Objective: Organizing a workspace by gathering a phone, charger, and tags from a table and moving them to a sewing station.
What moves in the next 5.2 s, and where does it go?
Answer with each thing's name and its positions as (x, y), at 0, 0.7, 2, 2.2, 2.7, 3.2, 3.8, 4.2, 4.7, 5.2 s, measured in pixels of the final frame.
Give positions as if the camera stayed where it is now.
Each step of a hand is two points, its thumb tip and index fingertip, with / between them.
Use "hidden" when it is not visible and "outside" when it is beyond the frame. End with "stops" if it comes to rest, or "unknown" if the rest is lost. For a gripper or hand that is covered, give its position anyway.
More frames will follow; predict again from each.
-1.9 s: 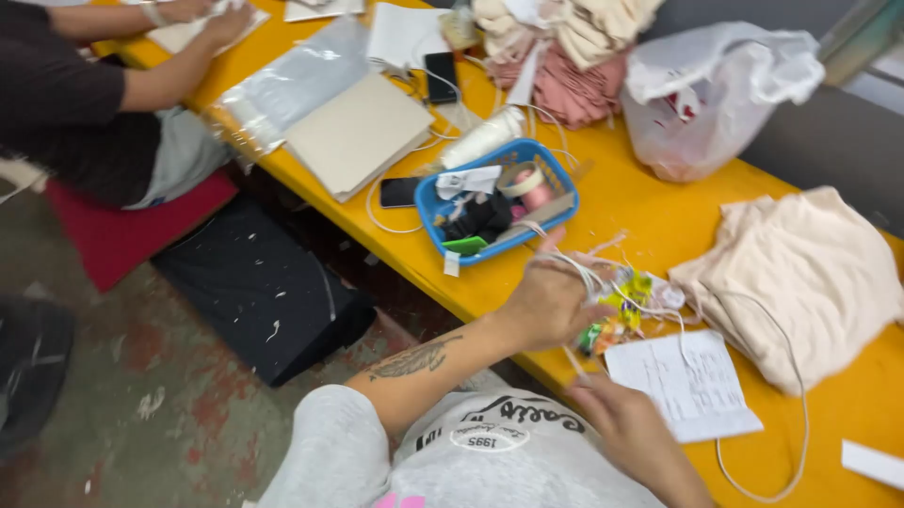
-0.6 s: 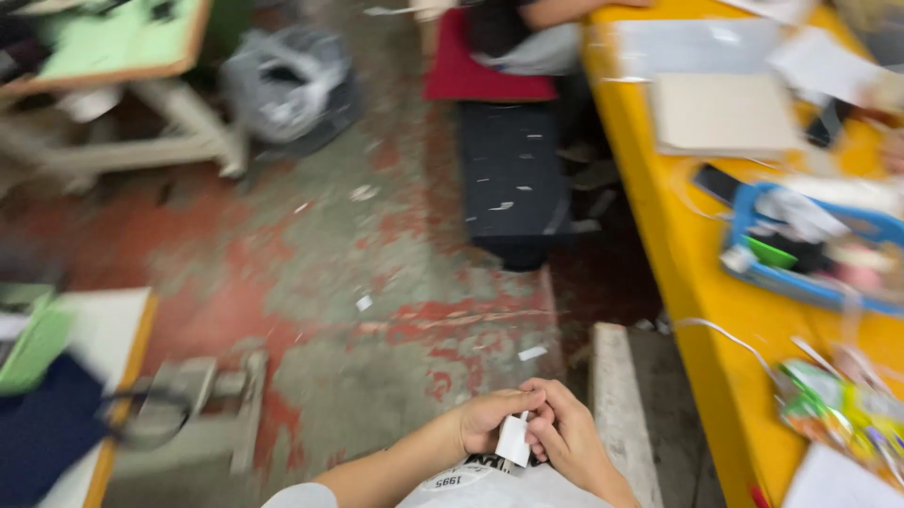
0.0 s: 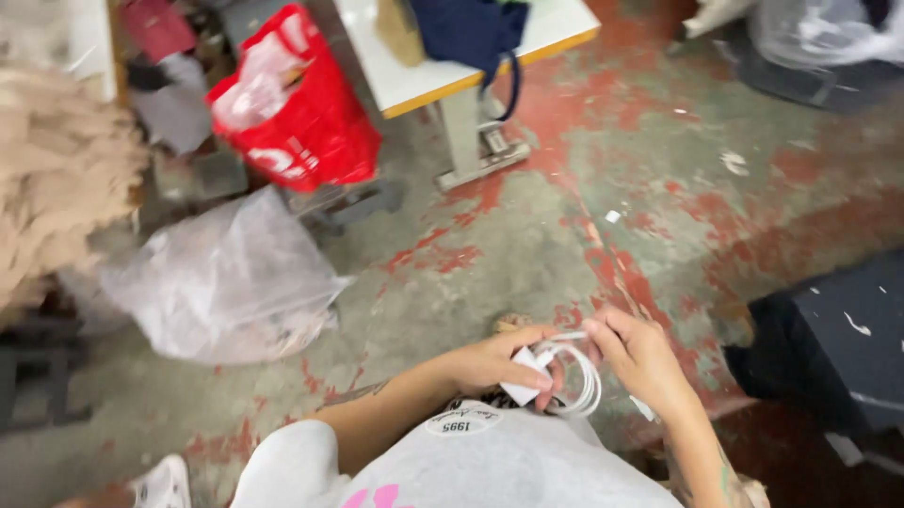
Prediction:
white charger with cable: (551, 374) (344, 226) outside outside outside hidden hidden hidden hidden hidden
tan zip pouch: (400, 31) (400, 31) outside (392, 11) (394, 24) (377, 2) outside outside outside hidden
left hand: (549, 388)/(574, 348) (332, 225)/(328, 215) outside outside (375, 5)/outside (411, 58)/(411, 64) (403, 2)/(404, 18) outside outside (559, 42)/(615, 19)
right hand: (587, 322)/(589, 349) (374, 222)/(373, 217) (404, 19)/(398, 6) (402, 22)/(398, 18) (400, 48)/(393, 43) (386, 39)/(392, 34) (405, 14)/(413, 7) (474, 170)/(482, 173) unknown

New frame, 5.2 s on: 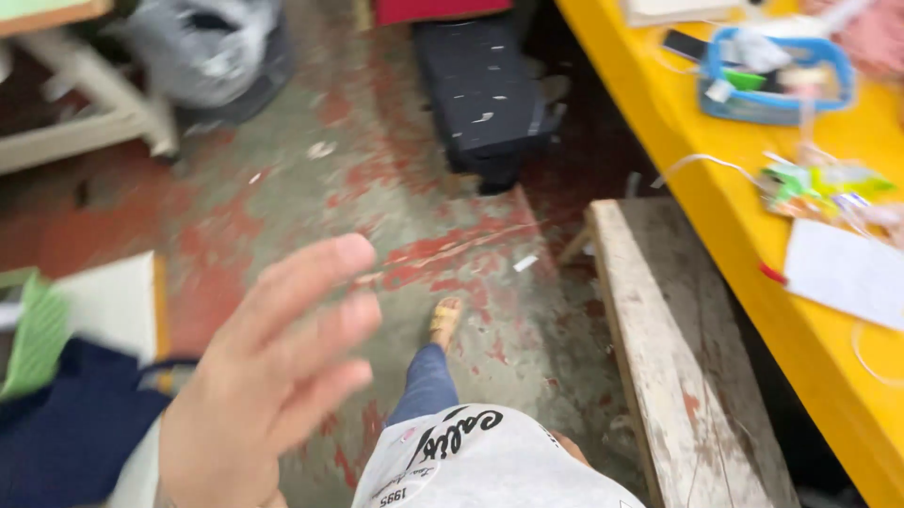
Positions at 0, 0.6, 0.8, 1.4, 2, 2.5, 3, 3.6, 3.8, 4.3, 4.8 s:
green card: (744, 79) (744, 79) (744, 79) (744, 79) (772, 14) (755, 13) outside outside outside outside (835, 8)
bubble wrap sleeve: hidden (806, 104) (806, 104) (806, 104) (806, 104) (858, 73) (856, 84) (848, 71) (788, 90) (781, 108) (754, 96)
left hand: (345, 366)/(366, 306) (456, 172)/(471, 161) (521, 179)/(536, 171) (753, 76)/(777, 59) (747, 9)/outside (724, 15)/(741, 8) (781, 13)/outside (772, 3)/outside outside outside (805, 15)/(829, 2)
right hand: (599, 493)/(603, 494) (569, 290)/(568, 293) (586, 267)/(583, 270) (721, 161)/(717, 162) (786, 93)/(793, 79) outside (888, 77)/(882, 82) (838, 52)/(846, 56) (817, 79)/(819, 72) (821, 92)/(813, 88) (789, 66)/(785, 77)

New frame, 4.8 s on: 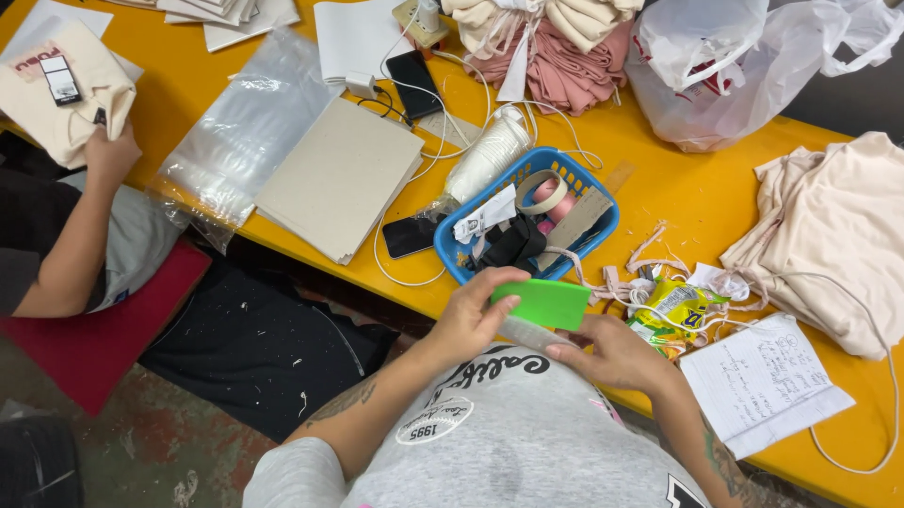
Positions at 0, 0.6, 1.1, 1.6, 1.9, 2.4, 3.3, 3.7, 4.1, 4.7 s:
green card: (542, 302) (521, 308) (511, 327) (526, 323) (560, 348) (560, 351) (592, 370) (607, 355) (696, 235) (684, 264)
bubble wrap sleeve: (534, 334) (540, 339) (549, 333) (548, 340) (557, 353) (559, 357) (602, 355) (629, 336) (736, 232) (709, 269)
black strap mount: (511, 244) (511, 244) (511, 244) (511, 244) (511, 244) (511, 244) (511, 244) (525, 248) (532, 179) (632, 243)
left hand: (515, 300)/(526, 278) (483, 294)/(502, 284) (470, 300)/(490, 306) (500, 308)/(530, 317) (537, 334)/(568, 334) (550, 343)/(566, 345) (582, 348)/(580, 346) (527, 270)/(520, 223) (527, 186)/(531, 174) (618, 185)/(637, 159)
right hand: (549, 351)/(551, 340) (530, 381)/(513, 323) (539, 388)/(526, 299) (529, 384)/(525, 296) (548, 375)/(530, 306) (548, 377)/(534, 312) (588, 349)/(587, 305) (669, 311)/(660, 301) (783, 240)/(797, 223) (622, 221)/(630, 204)

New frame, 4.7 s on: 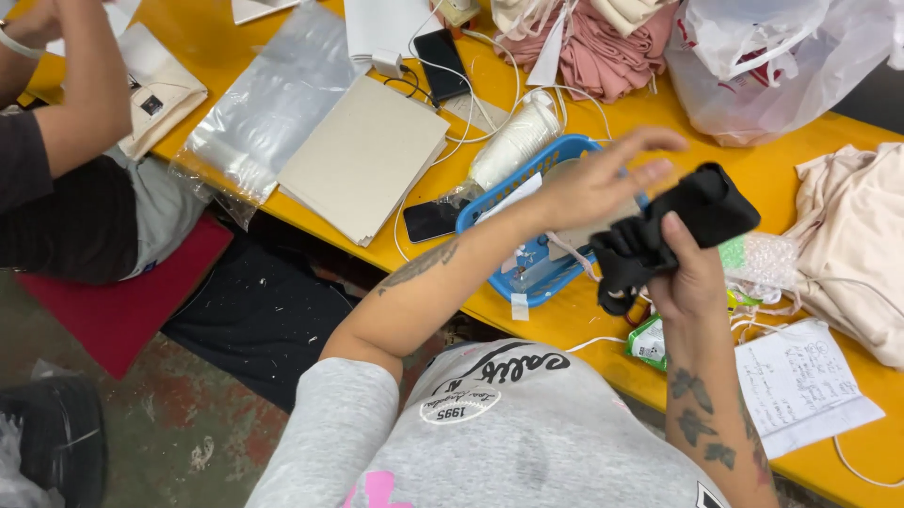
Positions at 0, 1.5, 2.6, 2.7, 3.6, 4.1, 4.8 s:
black strap mount: (672, 233) (366, 296) (377, 333) (402, 345) (505, 280) stops
purple phone: (431, 220) (431, 220) (431, 220) (431, 220) (464, 223) (462, 229) (547, 250)
blue plastic basket: (544, 226) (544, 226) (563, 235) (567, 231) (612, 224) (614, 225) (626, 220)
left hand: (662, 171)/(685, 144) (356, 257)/(352, 238) (395, 268)/(399, 259) (427, 284)/(417, 266) (449, 243)/(452, 204) (450, 238)/(451, 217) (545, 310)/(566, 285)
right hand: (663, 210)/(672, 192) (587, 269)/(600, 247) (498, 335)/(507, 284) (532, 312)/(525, 292) (582, 327)/(587, 308) (579, 320)/(578, 305) (618, 250)/(524, 215)

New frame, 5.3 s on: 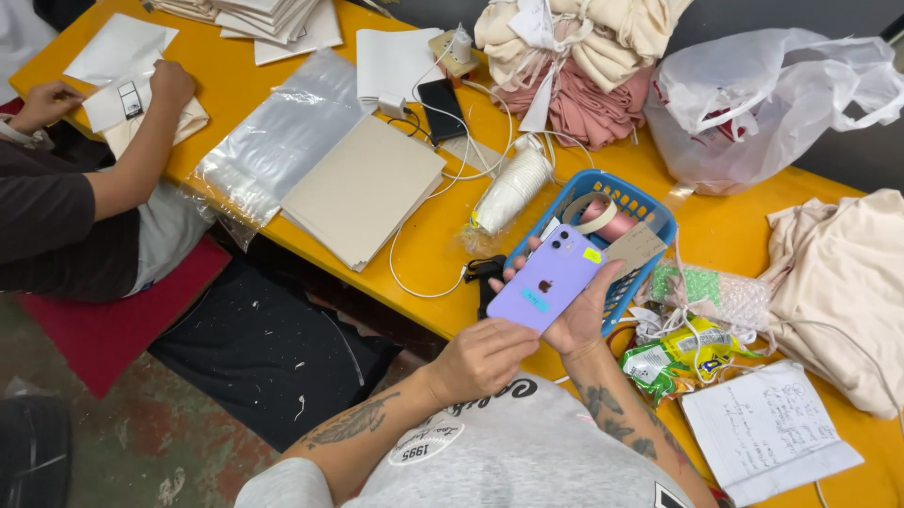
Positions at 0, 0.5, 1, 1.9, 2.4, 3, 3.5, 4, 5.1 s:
black strap mount: (487, 277) (487, 277) (487, 277) (487, 277) (487, 277) (487, 277) (487, 277) (487, 277) (498, 316)
purple phone: (547, 281) (558, 281) (554, 283) (519, 268) (501, 257) (458, 242) (482, 262) (502, 286) (538, 399)
left hand: (521, 351)/(539, 344) (530, 339)/(513, 286) (542, 348)/(513, 275) (523, 331)/(496, 265) (508, 317)/(469, 251) (476, 293)/(443, 232) (495, 316)/(483, 248) (507, 348)/(500, 269) (518, 335)/(498, 286)
right hand: (621, 264)/(530, 238) (632, 262)/(543, 235) (626, 265)/(535, 237) (562, 255)/(506, 242) (520, 270)/(496, 246) (478, 331)/(470, 272) (499, 335)/(502, 261) (525, 282)/(535, 205) (562, 418)/(535, 386)

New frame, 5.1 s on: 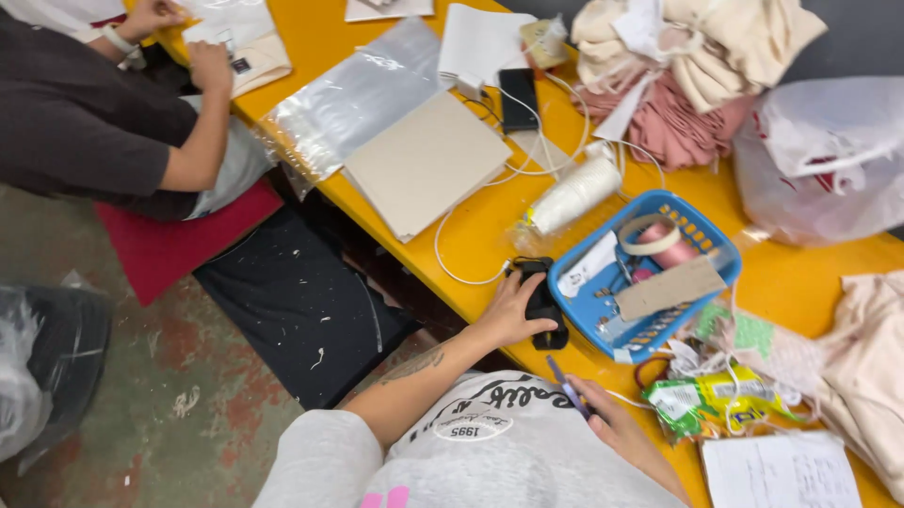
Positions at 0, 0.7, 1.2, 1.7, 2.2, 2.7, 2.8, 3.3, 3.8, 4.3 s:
black strap mount: (541, 302) (493, 328) outside outside outside outside outside outside stops
purple phone: (569, 388) (584, 452) outside outside outside outside outside outside outside outside
left hand: (555, 325)/(544, 274) (494, 341)/(479, 306) outside outside outside outside outside outside outside outside
right hand: (588, 412)/(563, 377) (590, 497)/(574, 492) outside outside outside outside outside outside outside outside

